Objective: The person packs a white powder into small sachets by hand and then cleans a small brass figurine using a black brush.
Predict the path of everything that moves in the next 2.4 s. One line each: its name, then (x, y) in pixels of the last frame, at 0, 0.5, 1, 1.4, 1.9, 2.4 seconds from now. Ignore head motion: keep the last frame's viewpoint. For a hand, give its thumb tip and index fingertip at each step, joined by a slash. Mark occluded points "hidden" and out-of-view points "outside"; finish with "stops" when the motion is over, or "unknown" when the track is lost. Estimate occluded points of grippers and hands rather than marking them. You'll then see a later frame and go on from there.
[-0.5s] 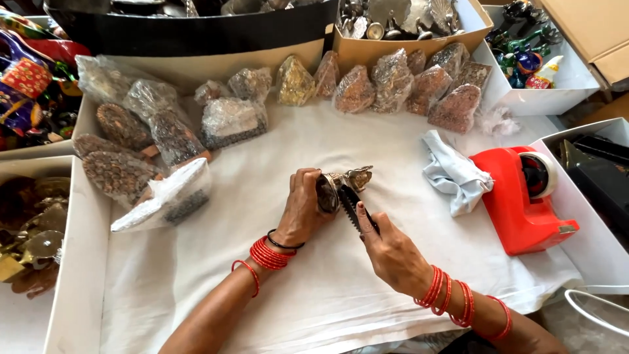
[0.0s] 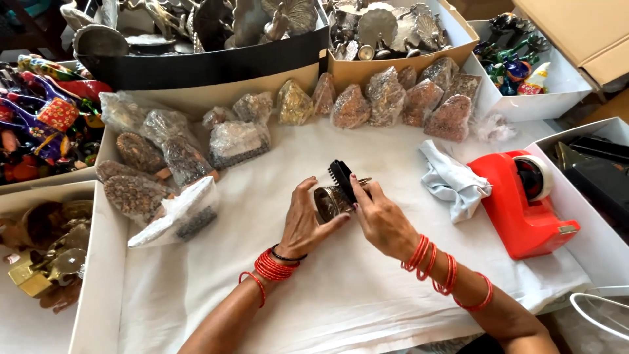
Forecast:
black brush: (346, 184) (371, 215) (367, 219) (344, 184) (336, 181) (340, 205)
left hand: (346, 217)/(313, 180) (343, 227)/(332, 184) (346, 235)/(326, 177) (349, 235)/(323, 183) stops
right hand: (356, 208)/(355, 173) (384, 240)/(380, 205) (377, 243)/(377, 205) (354, 208)/(352, 175) (348, 202)/(345, 170) (354, 227)/(349, 197)

